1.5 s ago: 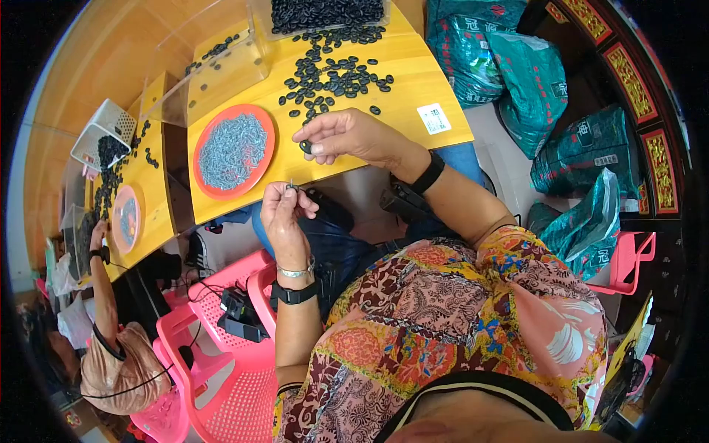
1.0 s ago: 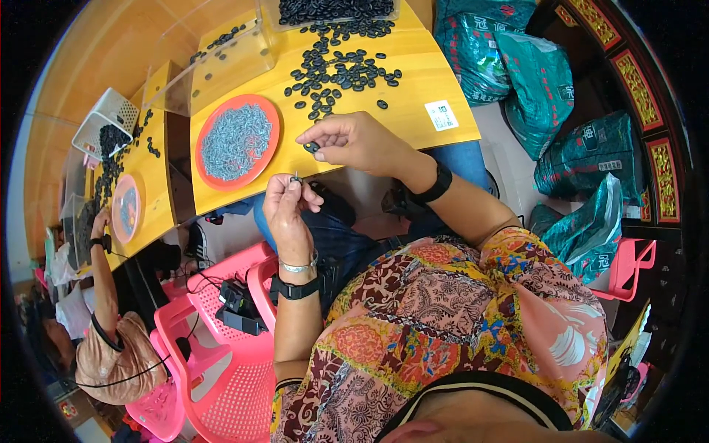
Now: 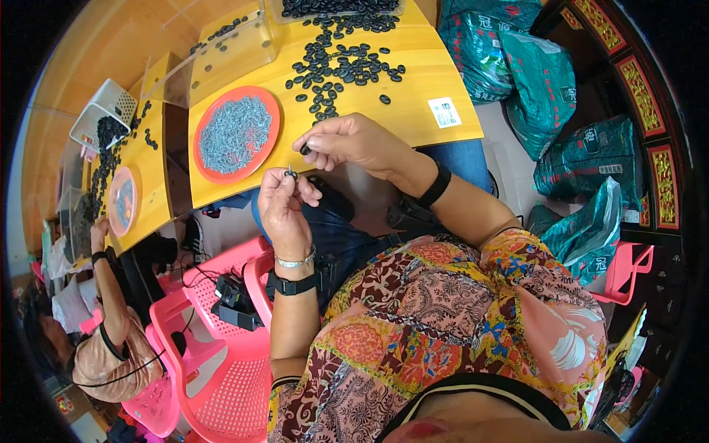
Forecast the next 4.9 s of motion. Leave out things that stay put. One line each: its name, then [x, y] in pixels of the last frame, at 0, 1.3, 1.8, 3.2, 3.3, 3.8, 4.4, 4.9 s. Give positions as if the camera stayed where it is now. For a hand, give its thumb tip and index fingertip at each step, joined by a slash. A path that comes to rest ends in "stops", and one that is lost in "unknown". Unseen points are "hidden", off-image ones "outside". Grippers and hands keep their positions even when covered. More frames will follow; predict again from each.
black oval plastic shell: [306, 148] [304, 154] [300, 162] [300, 161] [299, 164] [298, 166] [298, 163] [306, 156]
right hand: [311, 144]/[298, 150] [314, 161]/[305, 150] [308, 159]/[301, 159] [309, 159]/[307, 155] [309, 163]/[307, 158] [308, 167]/[305, 159] [308, 165]/[302, 160] [311, 157]/[305, 157]

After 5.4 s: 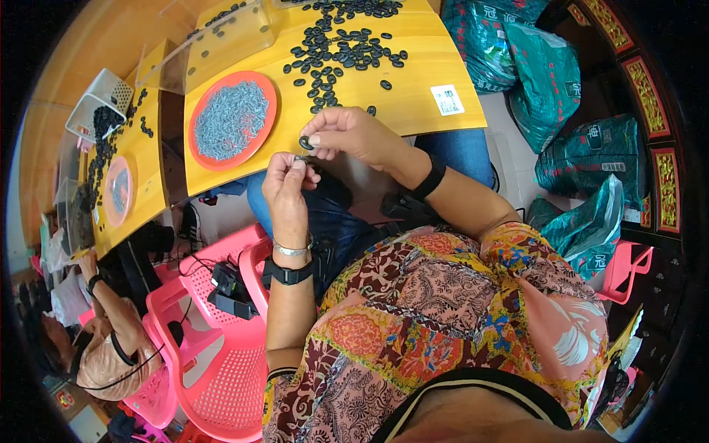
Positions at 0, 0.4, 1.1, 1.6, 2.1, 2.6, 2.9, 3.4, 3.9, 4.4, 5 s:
black oval plastic shell: [307, 143] [306, 142] [306, 154] [305, 154] [305, 157] [302, 168] [302, 176] [288, 139] hidden hidden hidden
left hand: [297, 159]/[302, 164] [299, 160]/[303, 166] [302, 159]/[309, 167] [298, 159]/[305, 166] [299, 168]/[295, 159] [302, 175]/[291, 167] [301, 181]/[293, 175] [293, 167]/[287, 155] [297, 159]/[289, 151] [278, 168]/[275, 165] [271, 180]/[270, 176]
right hand: [313, 140]/[306, 139] [313, 143]/[306, 140] [316, 153]/[308, 148] [313, 167]/[302, 151] [316, 169]/[302, 154] [315, 182]/[298, 163] [314, 185]/[298, 171] [291, 137]/[281, 126] [295, 7]/[298, 6] [336, 45]/[335, 44] [335, 48]/[343, 49]

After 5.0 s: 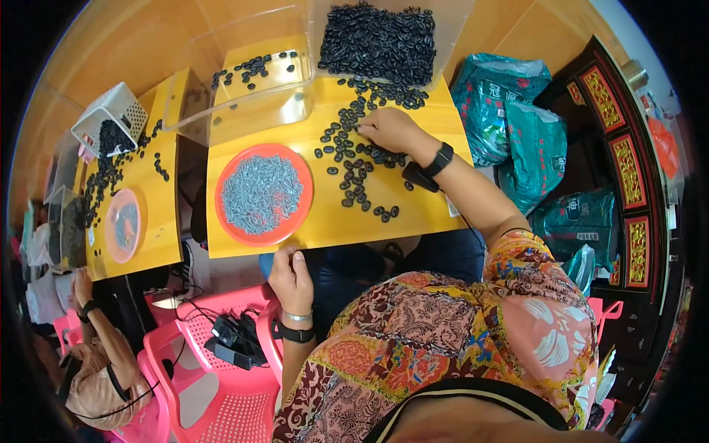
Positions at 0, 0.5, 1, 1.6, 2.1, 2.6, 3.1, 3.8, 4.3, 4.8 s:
small black plastic insert: hidden hidden hidden hidden [322, 205] [309, 250] [318, 252] [321, 257] [297, 248] [288, 248]
left hand: [294, 253]/[292, 248] [302, 254]/[301, 251] [323, 250]/[324, 249] [324, 249]/[326, 250] [319, 253]/[324, 250] [309, 253]/[318, 256] [317, 255]/[320, 260] [314, 256]/[325, 258] [297, 251]/[303, 253] [286, 250]/[292, 254]
right hand: [362, 131]/[368, 131] [368, 177]/[367, 173] [348, 194]/[347, 192] [355, 127]/[353, 127] [328, 206]/[319, 201] [317, 250]/[313, 250] [324, 250]/[326, 247] [331, 259]/[322, 254] [311, 232]/[307, 228] [313, 219]/[311, 213]

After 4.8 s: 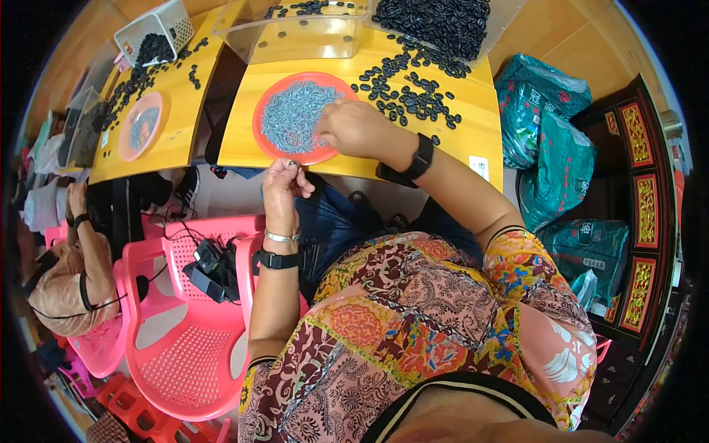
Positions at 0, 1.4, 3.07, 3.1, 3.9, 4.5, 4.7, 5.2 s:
small black plastic insert: [294, 163] [298, 163] [307, 163] [307, 163] [308, 166] [314, 167] stops
left hand: [291, 165]/[296, 169] [297, 164]/[302, 169] [301, 163]/[306, 168] [303, 164]/[308, 169] [307, 167]/[312, 172] [313, 170]/[317, 177] stops
right hand: [327, 140]/[326, 136] [316, 114]/[309, 114] [320, 165]/[324, 165] [321, 165]/[324, 165] [318, 158]/[318, 160] [325, 162]/[326, 161] stops

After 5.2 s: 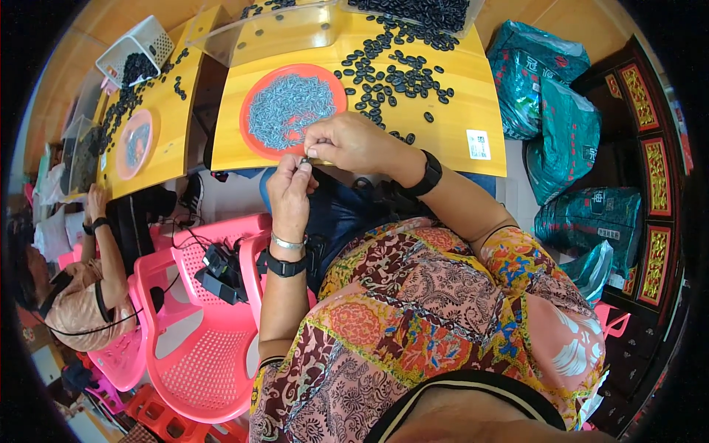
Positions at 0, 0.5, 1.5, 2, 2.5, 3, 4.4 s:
black oval plastic shell: hidden hidden hidden [336, 109] [307, 150] stops
left hand: [306, 165]/[311, 168] [305, 166]/[311, 170] [295, 160]/[300, 166] [298, 164]/[302, 168] [293, 165]/[303, 165] [291, 164]/[300, 166] [305, 167]/[310, 171]
right hand: [316, 154]/[318, 152] [314, 157]/[315, 155] [366, 85]/[370, 82] [338, 103]/[332, 104] [313, 148]/[301, 142] [315, 158]/[306, 154] [317, 153]/[313, 150]

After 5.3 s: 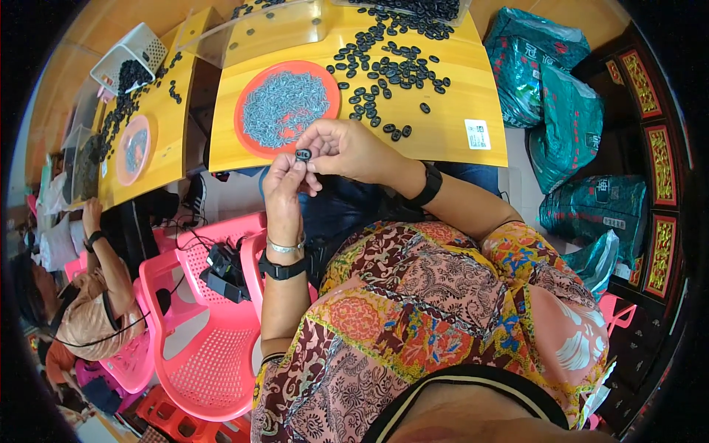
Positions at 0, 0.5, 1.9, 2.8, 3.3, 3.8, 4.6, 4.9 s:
left hand: [298, 162]/[305, 166] [300, 166]/[307, 173] [300, 166]/[316, 173] [300, 167]/[319, 172] [298, 159]/[312, 174] [296, 158]/[305, 171] [305, 161]/[312, 173] [307, 160]/[315, 172]
right hand: [311, 164]/[305, 155] [312, 166]/[300, 153] [316, 177]/[307, 168] [317, 170]/[311, 165] [296, 57]/[300, 53] [371, 70]/[369, 71] [395, 46]/[390, 46] [389, 50]/[389, 48]

